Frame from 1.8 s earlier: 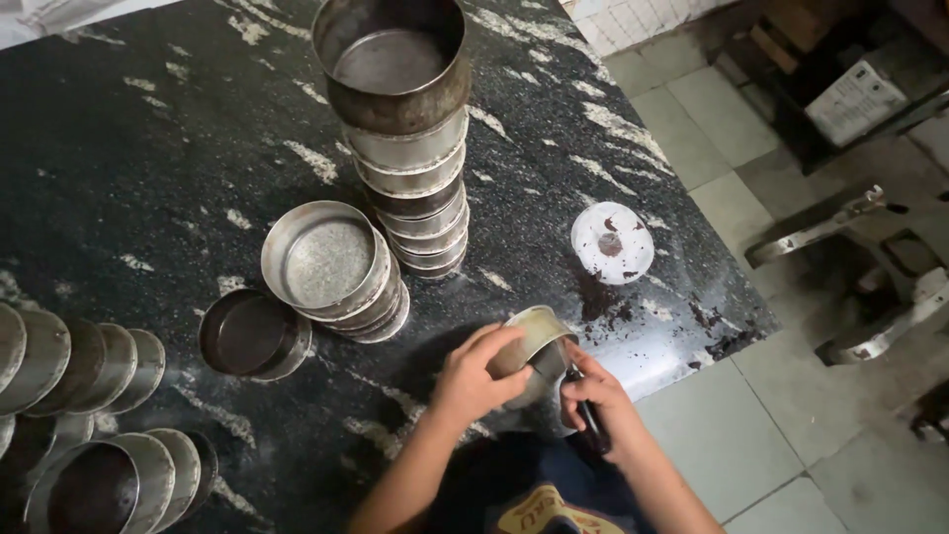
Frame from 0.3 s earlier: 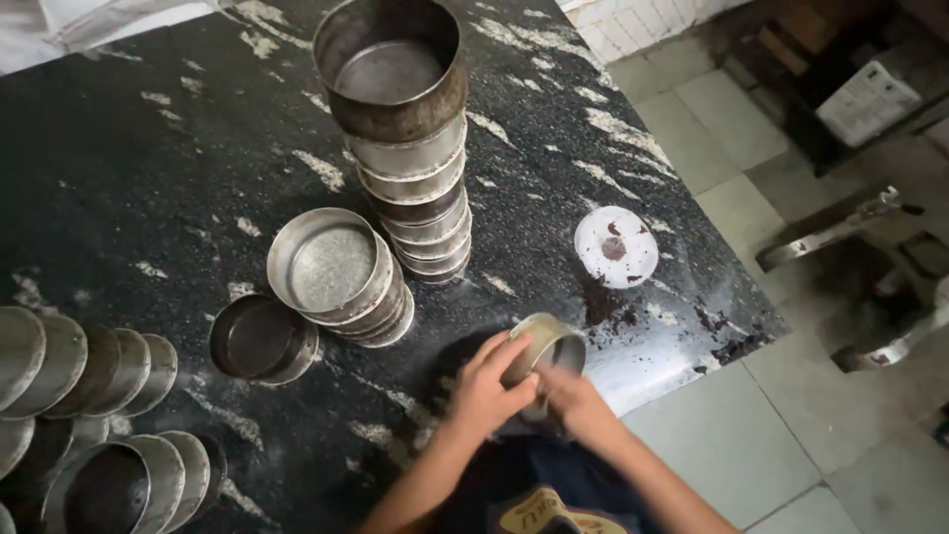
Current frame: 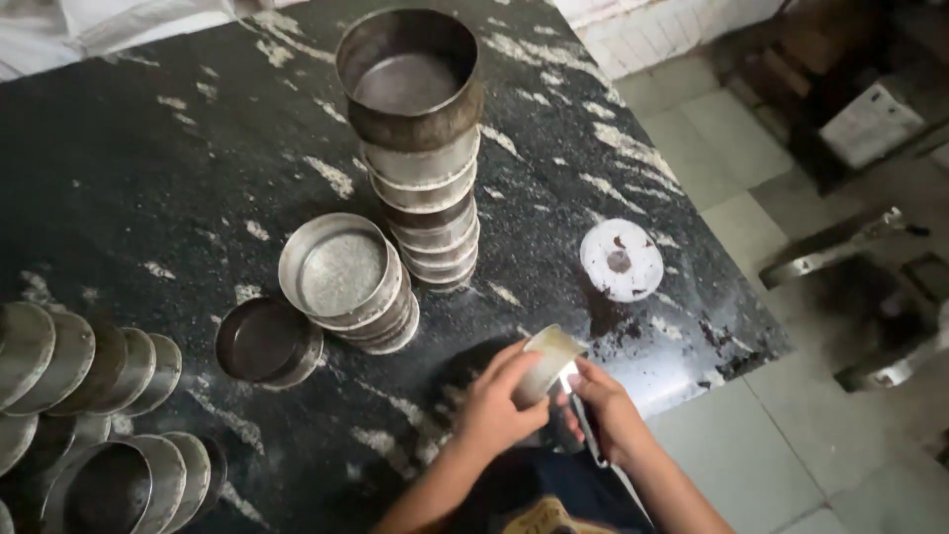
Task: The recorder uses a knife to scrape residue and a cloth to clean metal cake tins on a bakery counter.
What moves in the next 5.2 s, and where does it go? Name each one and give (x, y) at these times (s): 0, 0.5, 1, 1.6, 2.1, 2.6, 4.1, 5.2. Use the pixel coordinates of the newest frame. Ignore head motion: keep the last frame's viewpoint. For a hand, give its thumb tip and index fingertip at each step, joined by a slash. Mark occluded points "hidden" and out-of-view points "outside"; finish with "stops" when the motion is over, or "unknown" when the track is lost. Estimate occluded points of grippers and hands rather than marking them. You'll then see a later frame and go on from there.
small silver cake tin: (547, 366) (561, 366) (565, 382) (576, 362) (567, 362) (576, 378) (558, 362) (561, 383)
left hand: (544, 399)/(535, 352) (554, 397)/(547, 348) (560, 385)/(556, 336) (559, 391)/(549, 331) (556, 393)/(553, 340) (566, 394)/(560, 339) (556, 398)/(543, 333) (557, 400)/(551, 333)
right hand: (574, 376)/(558, 360) (568, 387)/(556, 368) (551, 410)/(541, 400) (591, 375)/(582, 354) (589, 374)/(574, 359) (563, 408)/(554, 402) (588, 377)/(573, 356) (551, 418)/(539, 411)

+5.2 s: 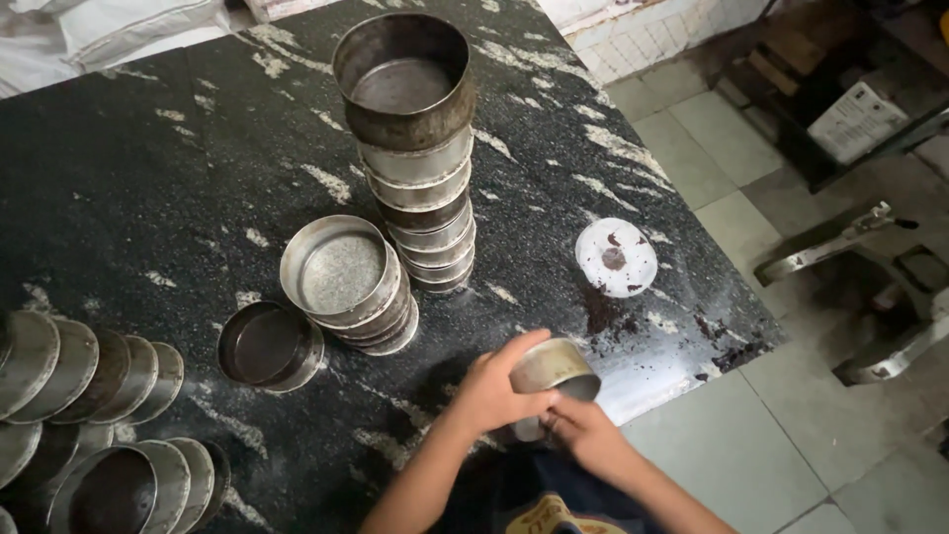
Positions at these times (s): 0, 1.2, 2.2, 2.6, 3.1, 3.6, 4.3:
small silver cake tin: (555, 380) (542, 354) (571, 351) (557, 351) (544, 354) (547, 350) (551, 374)
dark-handled knife: hidden hidden (591, 396) (589, 391) (596, 407) (595, 405) (540, 414)
left hand: (551, 396)/(544, 331) (534, 350)/(515, 309) (569, 386)/(550, 333) (546, 378)/(532, 331) (547, 382)/(534, 339) (550, 381)/(533, 336) (538, 371)/(532, 336)
right hand: (546, 416)/(535, 410) (601, 385)/(589, 340) (582, 380)/(577, 349) (574, 384)/(571, 344) (582, 394)/(569, 358) (593, 393)/(572, 352) (554, 438)/(525, 396)

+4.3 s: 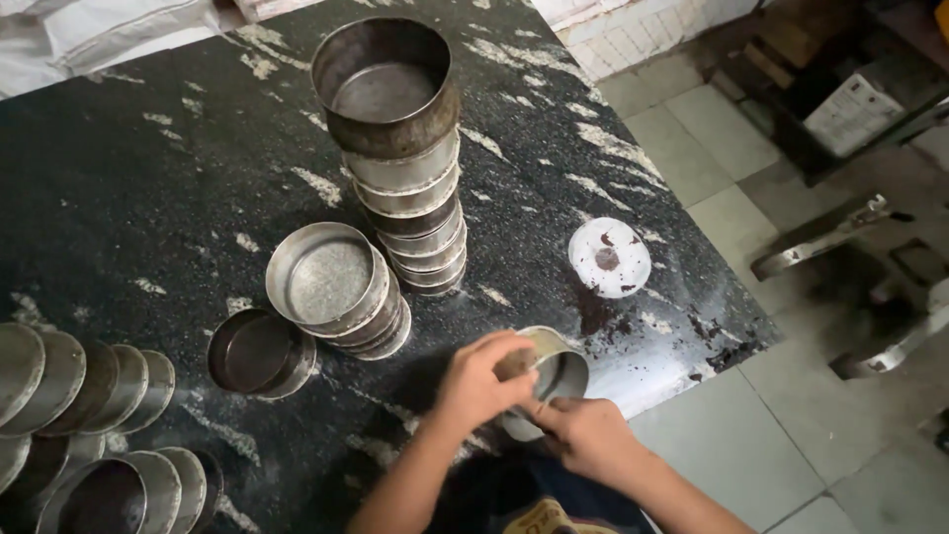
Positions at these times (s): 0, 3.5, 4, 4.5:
small silver cake tin: (544, 378) (517, 355) (513, 357) (536, 331)
dark-handled knife: (534, 417) hidden (746, 455) hidden
left hand: (531, 375)/(525, 339) (491, 344)/(482, 320) (487, 349)/(476, 324) (523, 355)/(504, 315)

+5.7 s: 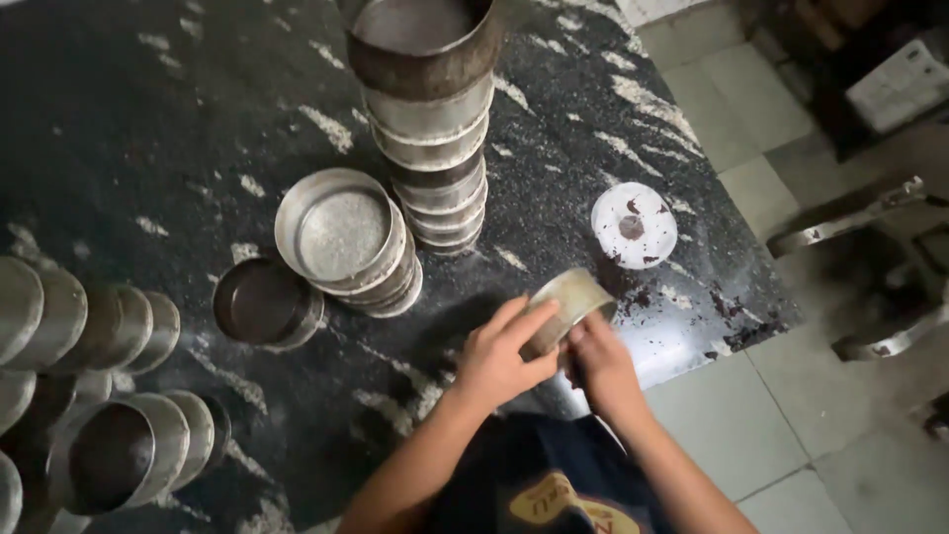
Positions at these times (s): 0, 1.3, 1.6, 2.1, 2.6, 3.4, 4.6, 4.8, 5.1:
small silver cake tin: (568, 313) (555, 310) (627, 319) (587, 304) (554, 263) (550, 275) (508, 384) (519, 388) (523, 398)
dark-handled knife: hidden hidden hidden (645, 331) (562, 339) (590, 355) (604, 353) stops
left hand: (553, 351)/(549, 302) (546, 349)/(563, 318) (612, 356)/(595, 301) (569, 349)/(564, 285) (547, 310)/(520, 262) (544, 320)/(517, 272) (556, 327)/(568, 285) (555, 328)/(563, 289) (566, 329)/(554, 282)
right hand: (577, 346)/(562, 317) (642, 395)/(642, 370) (702, 399)/(702, 404) (627, 338)/(631, 315) (579, 380)/(570, 331) (584, 371)/(588, 349) (610, 366)/(607, 359) (602, 359)/(610, 361) (625, 353)/(626, 357)

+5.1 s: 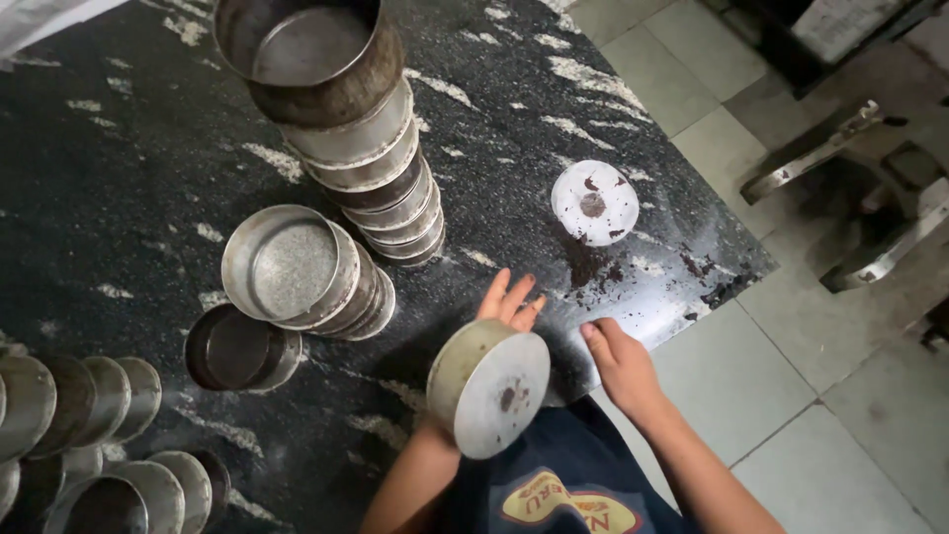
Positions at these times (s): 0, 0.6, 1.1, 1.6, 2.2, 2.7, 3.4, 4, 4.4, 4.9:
small silver cake tin: (489, 389) (501, 391) (468, 379) (458, 403) (474, 401) (472, 408) (482, 425) (463, 416) (440, 405) (441, 409)
dark-handled knife: (559, 325) (564, 331) (569, 323) (559, 331) (545, 340) (567, 326) (598, 306) (646, 328) (670, 339) (684, 342)
left hand: (519, 313)/(503, 268) (517, 332)/(482, 268) (471, 309)/(474, 269) (476, 338)/(473, 285) (489, 326)/(477, 284) (488, 326)/(477, 281) (520, 345)/(522, 289) (505, 383)/(542, 319) (481, 367)/(495, 316) (479, 366)/(495, 320)
right hand: (582, 326)/(587, 329) (576, 339)/(583, 338) (579, 340)/(580, 362) (567, 334)/(577, 348) (549, 350)/(549, 357) (571, 333)/(585, 342) (598, 314)/(602, 328) (598, 328)/(610, 341) (667, 349)/(677, 354) (689, 338)/(671, 359)

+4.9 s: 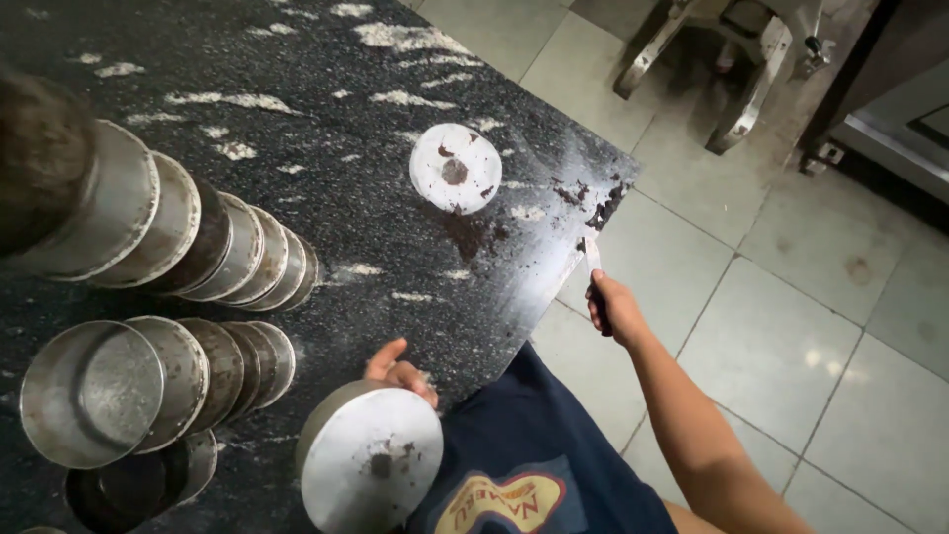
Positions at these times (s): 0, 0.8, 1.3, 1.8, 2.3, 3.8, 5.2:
small silver cake tin: (369, 457) (355, 457) (373, 393) (388, 372) (390, 364) (379, 434) (376, 391)
dark-handled knife: (596, 276) (610, 328) (577, 278) (457, 414) (459, 392) (461, 282) hidden
left hand: (394, 396)/(396, 341) (362, 395)/(370, 344) (370, 342)/(370, 312) (353, 337)/(355, 298) (368, 390)/(368, 357) (349, 382)/(364, 349) (318, 392)/(316, 374)
right hand: (599, 271)/(591, 296) (599, 343)/(607, 327) (564, 295)/(576, 286) (477, 412)/(492, 398) (481, 396)/(497, 379) (459, 312)/(478, 311) (491, 322)/(508, 327)

